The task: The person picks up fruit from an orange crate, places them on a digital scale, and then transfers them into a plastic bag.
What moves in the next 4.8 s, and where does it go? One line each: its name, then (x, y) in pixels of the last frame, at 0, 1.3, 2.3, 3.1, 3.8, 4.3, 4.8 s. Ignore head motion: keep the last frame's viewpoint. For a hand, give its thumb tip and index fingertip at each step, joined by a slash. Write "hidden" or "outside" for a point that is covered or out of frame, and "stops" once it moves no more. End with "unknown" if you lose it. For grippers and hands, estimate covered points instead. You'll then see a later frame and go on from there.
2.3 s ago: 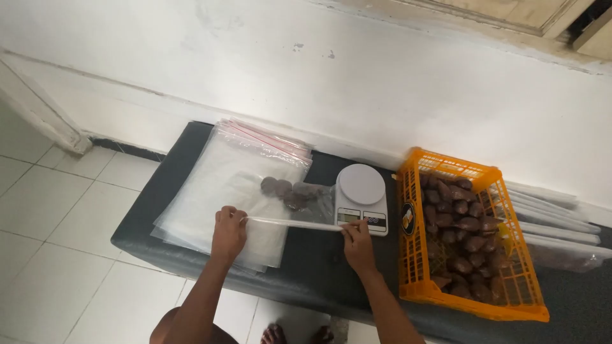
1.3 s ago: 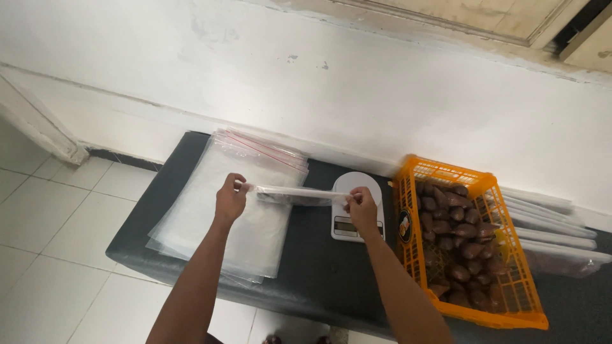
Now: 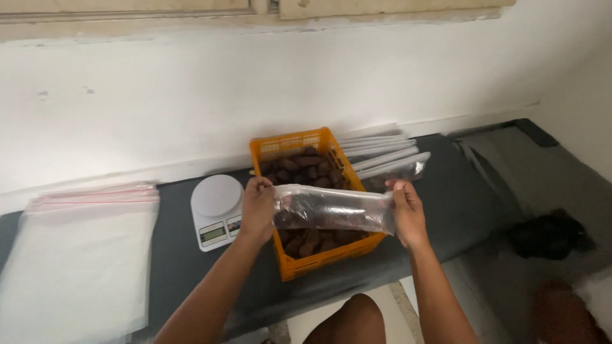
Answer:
clear plastic bag filled with fruit: (334, 209) (400, 187) (400, 175) (395, 183) stops
left hand: (272, 188)/(273, 183) (379, 199)/(374, 193) (379, 196)/(375, 181) (208, 225)/(196, 210) (161, 299)/(141, 285) (164, 301)/(134, 289) (176, 289)/(139, 279)
right hand: (398, 184)/(384, 185) (431, 175)/(425, 173) (376, 200)/(407, 179) (274, 264)/(280, 220) (257, 272)/(268, 222) (259, 258)/(283, 214) (269, 231)/(283, 218)

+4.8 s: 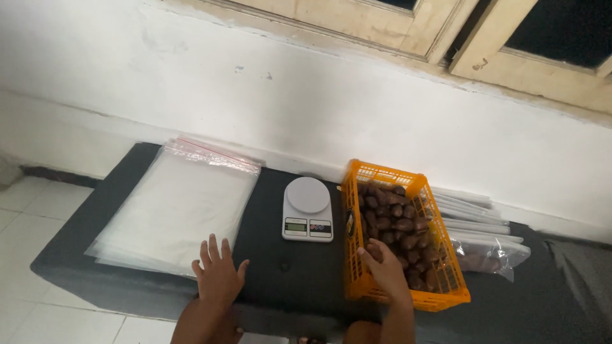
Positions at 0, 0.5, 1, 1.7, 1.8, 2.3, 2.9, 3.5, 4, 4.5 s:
left hand: (246, 263)/(223, 240) (283, 236)/(279, 221) (293, 225)/(291, 214) (248, 228)/(242, 218) (253, 227)/(248, 216) (294, 231)/(294, 220) (264, 230)/(261, 219) (269, 232)/(268, 221) (286, 235)/(287, 224) (288, 224)/(290, 217)
right hand: (360, 248)/(369, 241) (366, 233)/(377, 228) (366, 236)/(374, 237) (365, 233)/(373, 229) (367, 233)/(373, 229) (372, 235)/(377, 232) (372, 231)/(374, 227) (377, 230)/(383, 222) (388, 226)/(388, 227) (330, 226)/(330, 218)

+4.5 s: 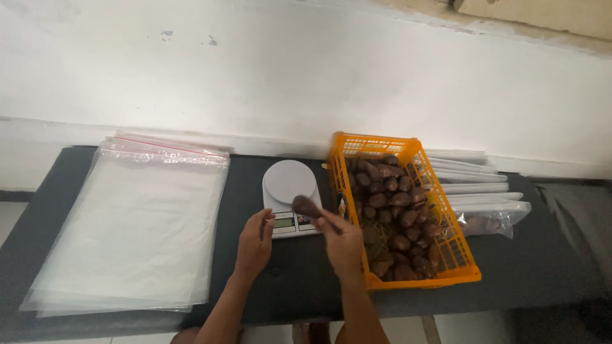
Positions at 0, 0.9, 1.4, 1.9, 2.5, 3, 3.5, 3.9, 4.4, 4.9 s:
brown salak fruit: (305, 205) (287, 174) (291, 163) stops
brown salak fruit: hidden hidden hidden hidden (369, 229) (330, 192) (285, 184) (269, 185) (274, 181) (275, 179)
left hand: (271, 221)/(272, 212) (280, 179)/(282, 169) (285, 169)/(277, 152) (269, 222)/(265, 205) (299, 213)/(300, 198) (315, 205)/(318, 194) (286, 195)/(276, 181) (274, 189)/(263, 185) (275, 190)/(267, 182) (278, 191)/(275, 183)
right hand: (320, 221)/(319, 211) (303, 229)/(299, 225) (304, 231)/(301, 224) (377, 197)/(376, 189) (366, 241)/(372, 228) (319, 204)/(337, 195) (301, 215)/(305, 195) (305, 220)/(306, 206) (314, 222)/(314, 208) (314, 222)/(314, 209)

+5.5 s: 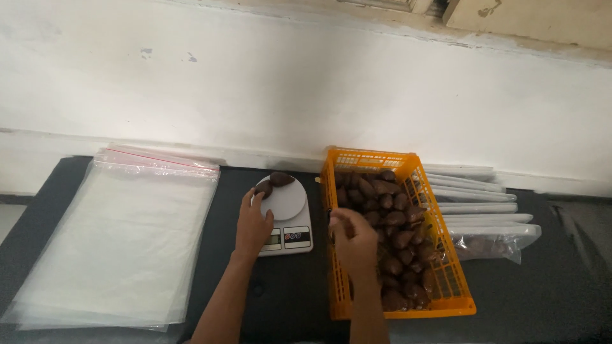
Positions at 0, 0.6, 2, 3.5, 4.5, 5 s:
brown salak fruit: hidden (346, 223) (279, 206) (296, 187) stops
left hand: (266, 211)/(261, 194) (278, 224)/(275, 205) (271, 210)/(278, 201) (277, 226)/(273, 214) (288, 228)/(287, 219) (293, 229)/(293, 223)
right hand: (333, 219)/(332, 212) (344, 230)/(346, 210) (286, 216)/(293, 202) (294, 195)/(308, 178) (381, 268)/(389, 258) (383, 232)/(377, 220)

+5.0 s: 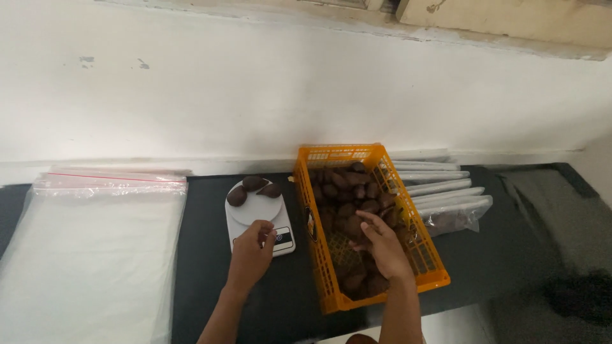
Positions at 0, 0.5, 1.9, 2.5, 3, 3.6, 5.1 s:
brown salak fruit: (356, 227) (288, 220) (263, 203) stops
brown salak fruit: hidden hidden hidden hidden hidden (369, 253) (248, 221)
left hand: (275, 233)/(274, 227) (284, 232)/(280, 216) (245, 223)/(241, 218) (240, 221)/(249, 237) (255, 230)/(261, 224) (259, 229)/(263, 223) (246, 221)/(242, 219)
right hand: (362, 223)/(355, 212) (295, 221)/(291, 210) (266, 212)/(270, 197) (342, 197)/(346, 191) (379, 237)/(386, 234) (363, 252)/(375, 242) (270, 236)/(276, 221)

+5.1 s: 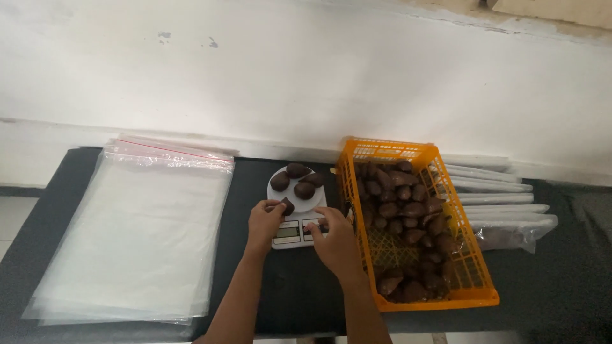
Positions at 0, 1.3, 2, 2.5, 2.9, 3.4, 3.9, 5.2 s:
empty clear zip bag: (141, 229) (141, 229) (141, 229) (137, 232) (118, 265) (80, 254) (191, 246) (186, 254)
left hand: (284, 206)/(280, 204) (286, 208)/(286, 206) (215, 223)/(206, 221) (187, 225)/(191, 220) (104, 253)/(120, 256) (188, 182)/(191, 181) (234, 271)/(238, 260) (258, 243)/(263, 241)
right hand: (308, 224)/(315, 210) (312, 226)/(319, 213) (309, 225)/(316, 211) (300, 222)/(307, 207) (246, 251)/(266, 199) (210, 280)/(213, 286) (251, 247)/(248, 249) (258, 245)/(266, 231)

